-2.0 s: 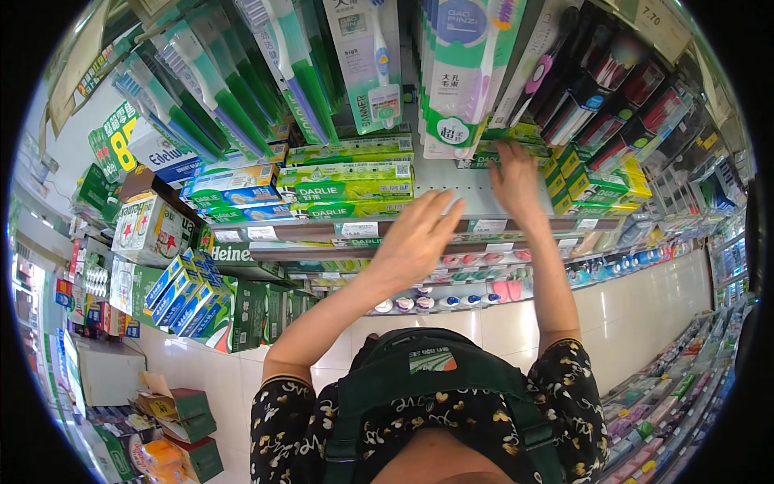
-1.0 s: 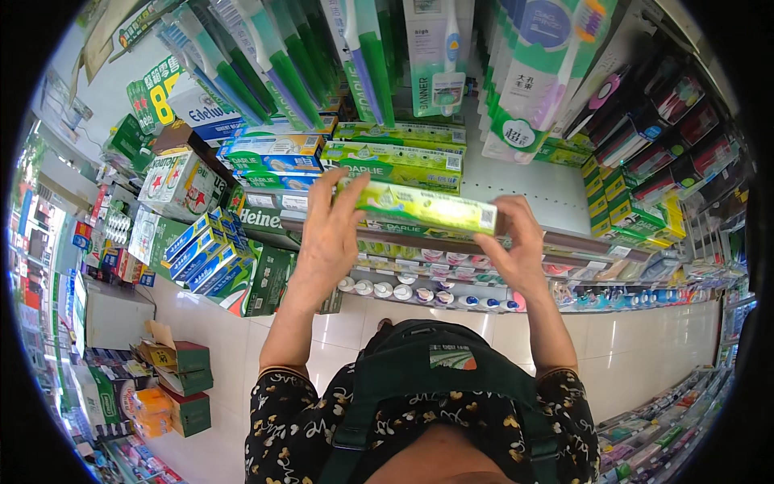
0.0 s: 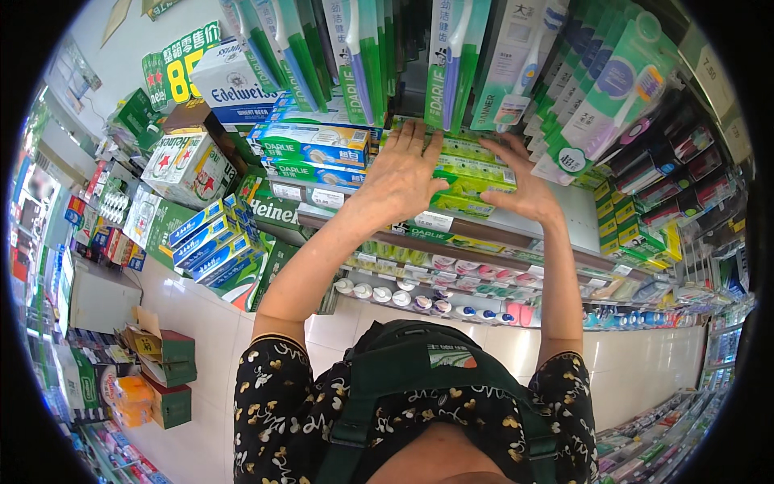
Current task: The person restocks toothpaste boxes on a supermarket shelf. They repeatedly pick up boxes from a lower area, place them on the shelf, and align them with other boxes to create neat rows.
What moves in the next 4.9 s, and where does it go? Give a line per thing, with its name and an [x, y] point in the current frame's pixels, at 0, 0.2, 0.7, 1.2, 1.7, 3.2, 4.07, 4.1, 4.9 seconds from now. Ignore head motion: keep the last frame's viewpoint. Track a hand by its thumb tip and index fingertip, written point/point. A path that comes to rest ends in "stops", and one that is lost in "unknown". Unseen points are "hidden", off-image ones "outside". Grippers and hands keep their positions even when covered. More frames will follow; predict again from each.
light green Darlie toothpaste box: [452, 172] [447, 174] [445, 170] [440, 156] stops
light green Darlie toothpaste box: hidden hidden hidden hidden hidden [560, 167] [455, 200] [451, 197] [437, 176]
left hand: [441, 180]/[437, 133] [439, 181]/[433, 134] [381, 156]/[364, 124] [274, 147]/[260, 123] [250, 124]/[269, 122] [549, 216]/[563, 178] [415, 209]/[422, 174] [410, 204]/[418, 169] [408, 191]/[419, 150]
right hand: [485, 200]/[483, 143] [483, 201]/[482, 145] [480, 201]/[480, 145] [531, 145]/[514, 137] [521, 144]/[498, 135] [579, 172]/[580, 147] [486, 228]/[506, 195] [480, 223]/[501, 191] [477, 143]/[478, 129]

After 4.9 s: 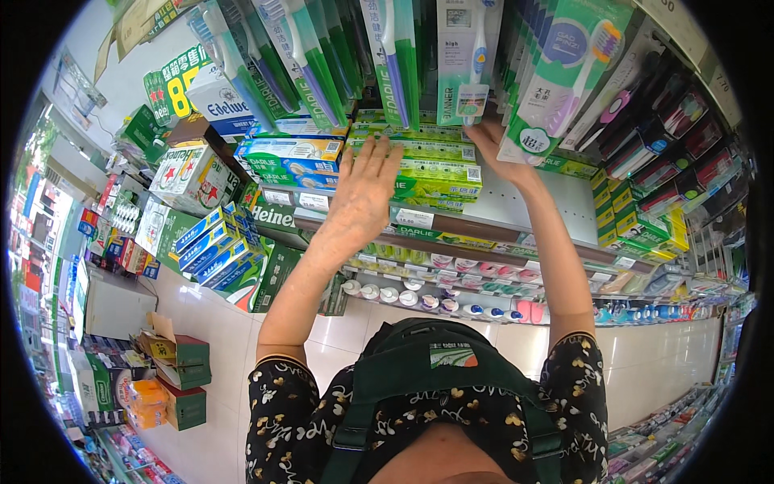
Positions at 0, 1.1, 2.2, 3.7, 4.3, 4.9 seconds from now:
light green Darlie toothpaste box: [562, 165] [562, 165] [543, 217] [415, 186] stops
light green Darlie toothpaste box: hidden hidden hidden [530, 172] [555, 201] [438, 199]
left hand: [390, 190]/[398, 149] [401, 169]/[404, 129] [516, 232]/[541, 197] [490, 273]/[508, 257] [513, 210]/[517, 183] [361, 206]/[358, 174]
right hand: [461, 138]/[464, 124] [478, 135]/[481, 114] [575, 235]/[578, 209] [541, 191]/[537, 156] [577, 235]/[594, 216] [506, 230]/[522, 205]

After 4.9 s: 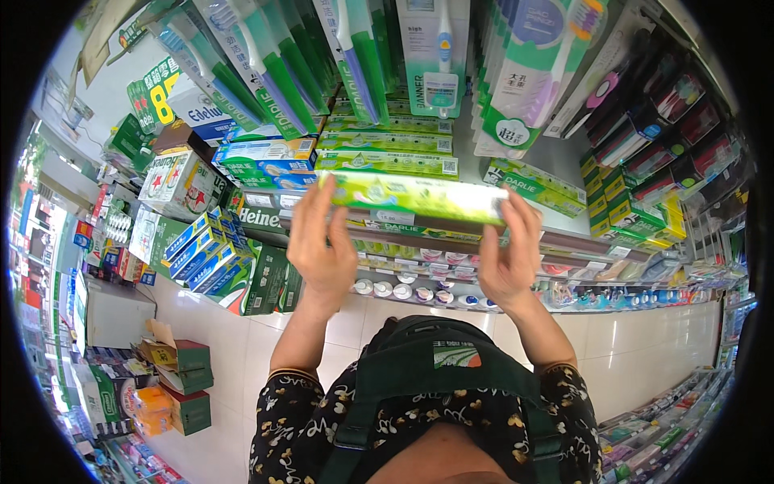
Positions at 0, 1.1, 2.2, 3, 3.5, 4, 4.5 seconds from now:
light green Darlie toothpaste box: [411, 197] [391, 134] stops
light green Darlie toothpaste box: [537, 188] [542, 191] [385, 157] [417, 156] stops
green and yellow Darlie toothpaste box: hidden hidden [642, 215] [642, 215] [643, 219] [552, 217] [523, 172]
left hand: [336, 207]/[329, 176] [501, 194]/[525, 159] [380, 195]/[366, 157] [443, 289]/[442, 254] [614, 255]/[614, 206] [490, 234]/[464, 199] [477, 182]/[453, 155]
right hand: [488, 224]/[503, 198] [569, 215]/[574, 189] [433, 214]/[469, 171] [509, 251]/[554, 224] [671, 241]/[682, 233] [597, 262]/[622, 232] [558, 209]/[577, 182]

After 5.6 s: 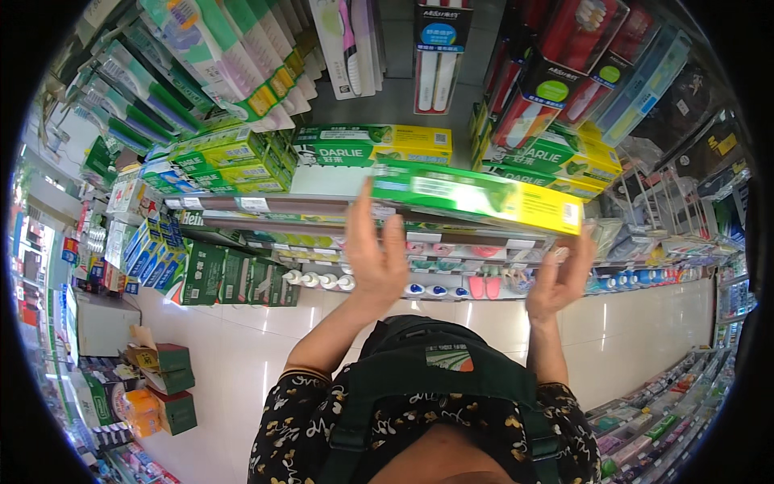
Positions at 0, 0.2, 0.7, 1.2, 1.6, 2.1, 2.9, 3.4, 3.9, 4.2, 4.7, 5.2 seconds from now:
green and yellow Darlie toothpaste box: [478, 197] [378, 178] [367, 145] stops
green and yellow Darlie toothpaste box: [554, 155] [554, 155] [554, 155] [557, 150] [559, 196] [366, 191] [364, 153] stops
green and yellow Darlie toothpaste box: hidden hidden hidden [551, 173] [551, 173] [551, 173] [551, 173] [540, 169] [451, 214] [358, 192] [362, 169] [368, 179]
left hand: [395, 218]/[368, 180] [305, 208]/[281, 180] [353, 215]/[323, 180] [507, 190]/[475, 135] [497, 232]/[474, 181] [292, 223]/[269, 203] [434, 233]/[417, 189] [505, 190]/[474, 154] [365, 243]/[333, 208] [295, 213]/[264, 195] [308, 187]/[282, 169] [499, 206]/[489, 160]
right hand: [547, 252]/[578, 221] [462, 235]/[497, 188] [440, 221]/[478, 181] [602, 184]/[624, 172] [614, 227]/[624, 215] [450, 218]/[459, 190] [497, 223]/[517, 194] [593, 184]/[592, 186] [532, 236]/[554, 217] [440, 214]/[460, 186] [435, 189]/[449, 167] [576, 175]/[607, 162]

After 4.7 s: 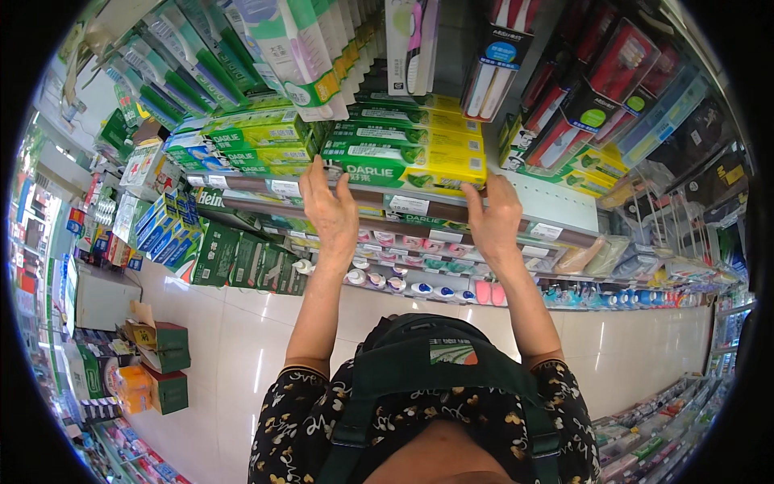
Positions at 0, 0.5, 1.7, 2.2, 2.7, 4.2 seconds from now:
green and yellow Darlie toothpaste box: [568, 155] [572, 153] [412, 152] [420, 103] stops
green and yellow Darlie toothpaste box: hidden hidden [559, 162] [559, 162] [563, 169] [411, 138]
left hand: [342, 176]/[318, 156] [524, 213]/[519, 169] [335, 185]/[305, 159] [469, 250]/[464, 208] [527, 177]/[505, 143] [367, 184]/[345, 153]
right hand: [464, 191]/[479, 172] [594, 191]/[623, 181] [479, 206]/[511, 168] [548, 203]/[579, 181] [603, 193]/[603, 190] [474, 194]/[502, 157]

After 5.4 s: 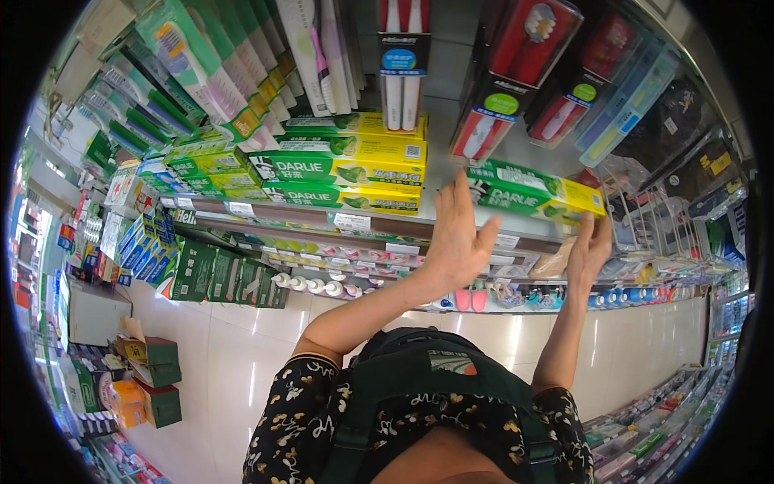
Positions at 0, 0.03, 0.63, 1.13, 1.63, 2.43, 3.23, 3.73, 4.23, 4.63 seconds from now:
green and yellow Darlie toothpaste box: [345, 195] [345, 195] [345, 195] [345, 195] [345, 195] [345, 195] [345, 195] [343, 186] [366, 198] [504, 218]
green and yellow Darlie toothpaste box: [533, 194] [534, 198] [349, 199] [338, 165] [341, 163] [381, 210] [520, 184] stops
left hand: [495, 221]/[462, 170] [493, 229]/[461, 177] [283, 229]/[243, 202] [299, 196]/[266, 173] [302, 191]/[268, 171] [299, 237]/[279, 208] [468, 213]/[449, 170] [290, 196]/[263, 182] [285, 222]/[273, 201] [425, 255]/[408, 210]
right hand: [589, 213]/[591, 210] [591, 217]/[594, 212] [435, 237]/[456, 199] [414, 202]/[433, 168] [417, 195]/[432, 160] [467, 234]/[487, 206] [576, 215]/[586, 198] [412, 218]/[428, 182] [436, 236]/[466, 201] [559, 251]/[583, 231]

